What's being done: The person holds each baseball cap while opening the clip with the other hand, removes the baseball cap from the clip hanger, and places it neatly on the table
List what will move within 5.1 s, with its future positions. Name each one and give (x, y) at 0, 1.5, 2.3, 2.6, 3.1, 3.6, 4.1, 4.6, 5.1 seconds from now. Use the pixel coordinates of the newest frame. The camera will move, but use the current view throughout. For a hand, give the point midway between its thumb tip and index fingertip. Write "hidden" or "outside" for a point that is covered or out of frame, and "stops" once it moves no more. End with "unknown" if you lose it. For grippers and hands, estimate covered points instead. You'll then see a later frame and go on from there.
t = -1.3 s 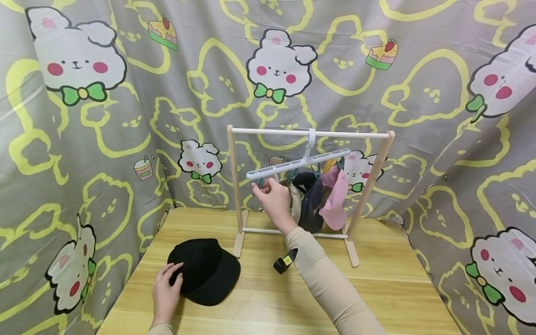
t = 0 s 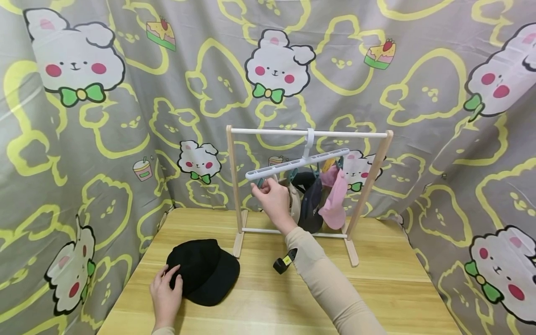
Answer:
pale blue clip hanger: (298, 163) (296, 163) (288, 159) stops
left hand: (177, 274) (187, 256) (202, 253) (207, 250) (217, 244) (227, 238) (238, 231) (250, 224) (258, 218)
right hand: (257, 189) (254, 188) (256, 188) (259, 186) (267, 184) (279, 181) (284, 181) (288, 179) (290, 175)

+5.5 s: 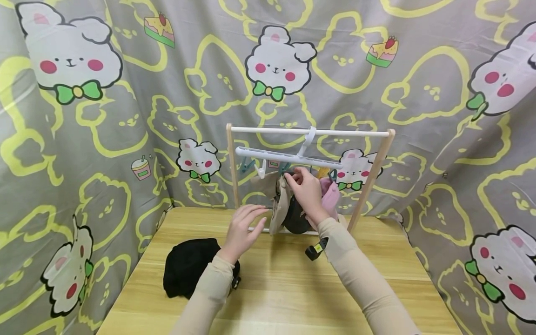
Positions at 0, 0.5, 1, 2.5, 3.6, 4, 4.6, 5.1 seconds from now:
left hand: (267, 216) (277, 216) (283, 220) (284, 216) (282, 219) (281, 221) (277, 222) (274, 220)

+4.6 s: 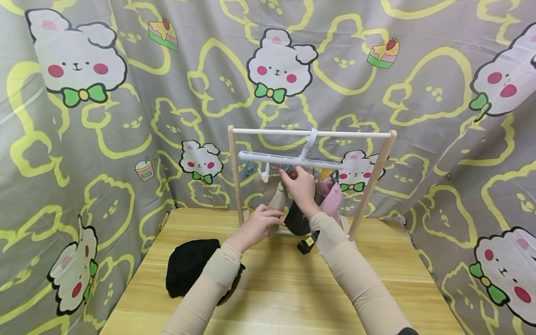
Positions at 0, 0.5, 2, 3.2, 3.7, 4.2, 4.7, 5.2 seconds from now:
beige baseball cap: (275, 199) (272, 200) (271, 200) (271, 203) (271, 205) (272, 206) (269, 230) (268, 231)

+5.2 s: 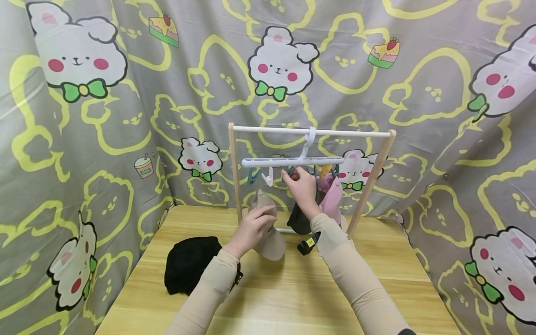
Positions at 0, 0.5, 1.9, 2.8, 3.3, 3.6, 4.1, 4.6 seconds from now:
beige baseball cap: (268, 229) (267, 231) (264, 240) (260, 247) (257, 249) (257, 251) (254, 255) (252, 257)
left hand: (272, 222) (270, 223) (263, 231) (258, 239) (255, 241) (253, 243) (247, 249) (243, 253)

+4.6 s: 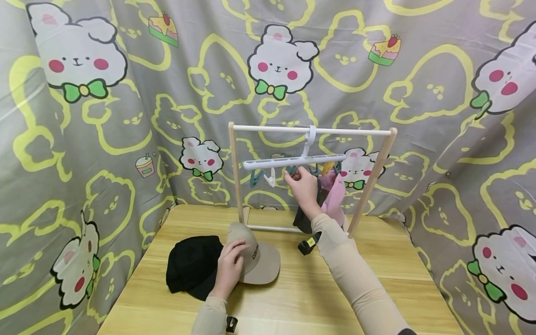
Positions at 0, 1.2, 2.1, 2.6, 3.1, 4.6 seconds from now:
left hand: (243, 252) (241, 260) (240, 263) (240, 267) (237, 270) (232, 268)

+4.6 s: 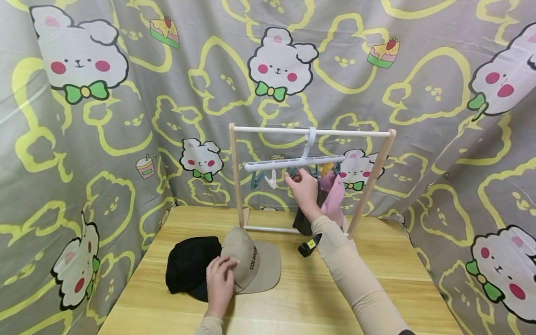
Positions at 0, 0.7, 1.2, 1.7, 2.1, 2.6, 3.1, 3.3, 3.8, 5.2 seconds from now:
left hand: (232, 268) (232, 264) (232, 257) (236, 248) (238, 241) (240, 237) (243, 232) (244, 231) (252, 227) (271, 215)
right hand: (290, 178) (290, 178) (290, 178) (290, 177) (289, 177) (290, 178) (294, 179) (300, 178) (308, 178) (314, 175)

